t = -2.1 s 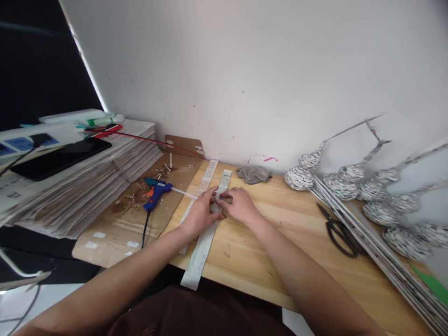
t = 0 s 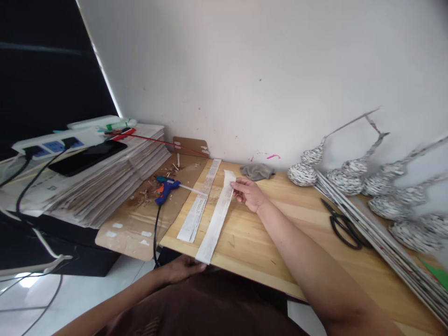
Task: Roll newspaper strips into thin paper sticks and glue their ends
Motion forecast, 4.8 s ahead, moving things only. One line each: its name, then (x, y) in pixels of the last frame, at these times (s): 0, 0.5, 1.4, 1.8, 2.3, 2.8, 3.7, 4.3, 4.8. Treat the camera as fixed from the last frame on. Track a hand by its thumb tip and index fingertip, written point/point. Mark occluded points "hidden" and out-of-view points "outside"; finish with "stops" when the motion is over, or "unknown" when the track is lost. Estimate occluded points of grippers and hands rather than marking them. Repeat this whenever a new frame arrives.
newspaper strip: (218, 217) (217, 219) (227, 217) (237, 218) (240, 219) (225, 219) (236, 221) stops
blue hot glue gun: (167, 189) (167, 189) (167, 189) (167, 189) (167, 189) (167, 189) (167, 189) (165, 186) (171, 174)
left hand: (207, 264)/(211, 264) (199, 278)/(203, 265) (230, 177)/(233, 178) (246, 176)/(247, 179) (251, 181)/(253, 186) (233, 182)/(235, 186) (238, 186)/(238, 181) (163, 193)/(160, 188) (167, 180)/(164, 175)
right hand: (231, 184)/(232, 184) (227, 198)/(227, 195) (242, 184)/(240, 182) (263, 176)/(263, 179) (262, 173)/(266, 173) (253, 170)/(252, 175) (236, 199)/(232, 191) (237, 194)/(236, 191) (238, 193)/(236, 190)

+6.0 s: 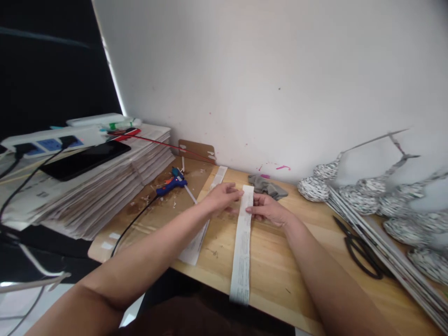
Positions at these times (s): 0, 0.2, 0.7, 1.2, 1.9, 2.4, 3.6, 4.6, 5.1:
left hand: (245, 193)/(242, 185) (251, 191)/(252, 196) (253, 194)/(257, 198) (252, 193)/(257, 198) (254, 195)/(258, 198) (254, 197)/(258, 202) (259, 202)/(261, 207) (250, 191)/(255, 195) (254, 195)/(259, 201)
right hand: (246, 211)/(242, 205) (247, 209)/(246, 208) (269, 191)/(267, 187) (270, 191)/(268, 187) (273, 185)/(271, 181) (271, 183)/(267, 187) (259, 200)/(253, 204) (255, 206)/(253, 215) (250, 256)/(245, 255)

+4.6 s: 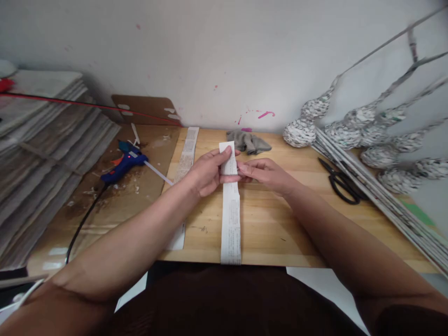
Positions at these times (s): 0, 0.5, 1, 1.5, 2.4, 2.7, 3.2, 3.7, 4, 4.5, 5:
newspaper strip: (231, 201) (226, 205) (226, 208) stops
left hand: (231, 148)/(238, 151) (237, 153)/(245, 158) (243, 159)/(244, 166) (246, 161)/(246, 173) stops
right hand: (240, 166)/(239, 177) (243, 224)/(236, 222) (247, 167)/(238, 163) (246, 164)/(239, 168) (246, 162)/(240, 165) (245, 161)/(241, 164) (245, 161)/(240, 165) (246, 161)/(242, 165) (245, 161)/(242, 166) (247, 156)/(249, 168) (245, 160)/(242, 167)

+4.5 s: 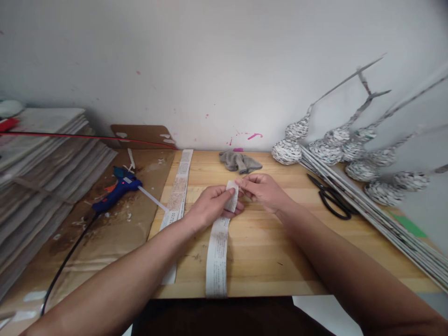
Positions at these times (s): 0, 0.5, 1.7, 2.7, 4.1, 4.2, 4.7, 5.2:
left hand: (238, 189)/(243, 196) (237, 187)/(241, 194) (240, 189)/(243, 196) (243, 195)/(242, 198) (250, 203)/(251, 209) (251, 204)/(252, 209) stops

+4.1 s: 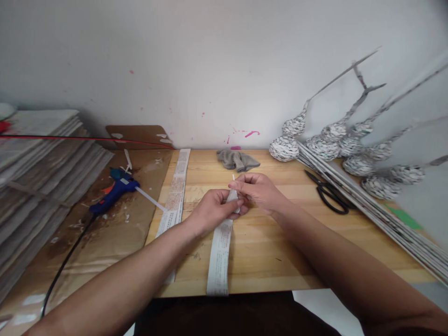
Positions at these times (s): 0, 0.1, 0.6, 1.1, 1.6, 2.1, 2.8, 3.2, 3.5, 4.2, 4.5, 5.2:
left hand: (248, 200)/(249, 206) (248, 201)/(250, 206) (250, 205)/(252, 208) (250, 203)/(252, 209) (251, 206)/(252, 212) (250, 205)/(250, 212) (249, 207)/(249, 214) (253, 211)/(251, 220) (251, 213)/(251, 221) (252, 211)/(253, 218) stops
right hand: (230, 184)/(236, 189) (230, 182)/(239, 188) (230, 184)/(239, 189) (231, 185)/(238, 189) (232, 182)/(240, 187) (233, 181)/(237, 190) (232, 186)/(241, 191) (230, 188)/(239, 193) (231, 187)/(231, 195) (232, 186)/(237, 192) (232, 183)/(245, 189) (233, 186)/(233, 192)

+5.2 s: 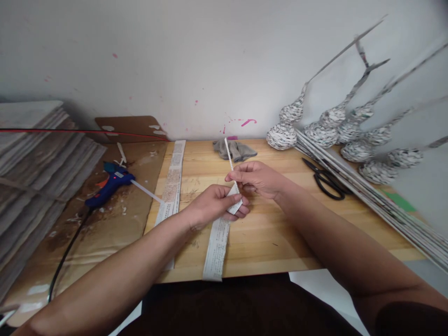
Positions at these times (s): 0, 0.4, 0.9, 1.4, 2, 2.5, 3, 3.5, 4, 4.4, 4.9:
newspaper strip: (222, 222) (223, 222) (223, 224) (223, 221) (232, 210) (227, 205) (226, 202) (229, 202) (230, 204) stops
left hand: (247, 197)/(249, 204) (247, 198)/(248, 203) (248, 199)/(249, 206) (247, 197)/(249, 204) (247, 196)/(251, 203) (242, 189)/(245, 197) (241, 190)/(244, 196) (243, 192)/(246, 198) (242, 194)/(248, 200) stops
right hand: (228, 174)/(229, 181) (229, 175)/(229, 180) (229, 172)/(238, 176) (232, 175)/(227, 183) (228, 174)/(242, 177) (235, 149)/(236, 154) (228, 162)/(220, 173) (227, 167)/(225, 173) (227, 173)/(224, 180) (228, 173)/(231, 178) (230, 170)/(230, 177)

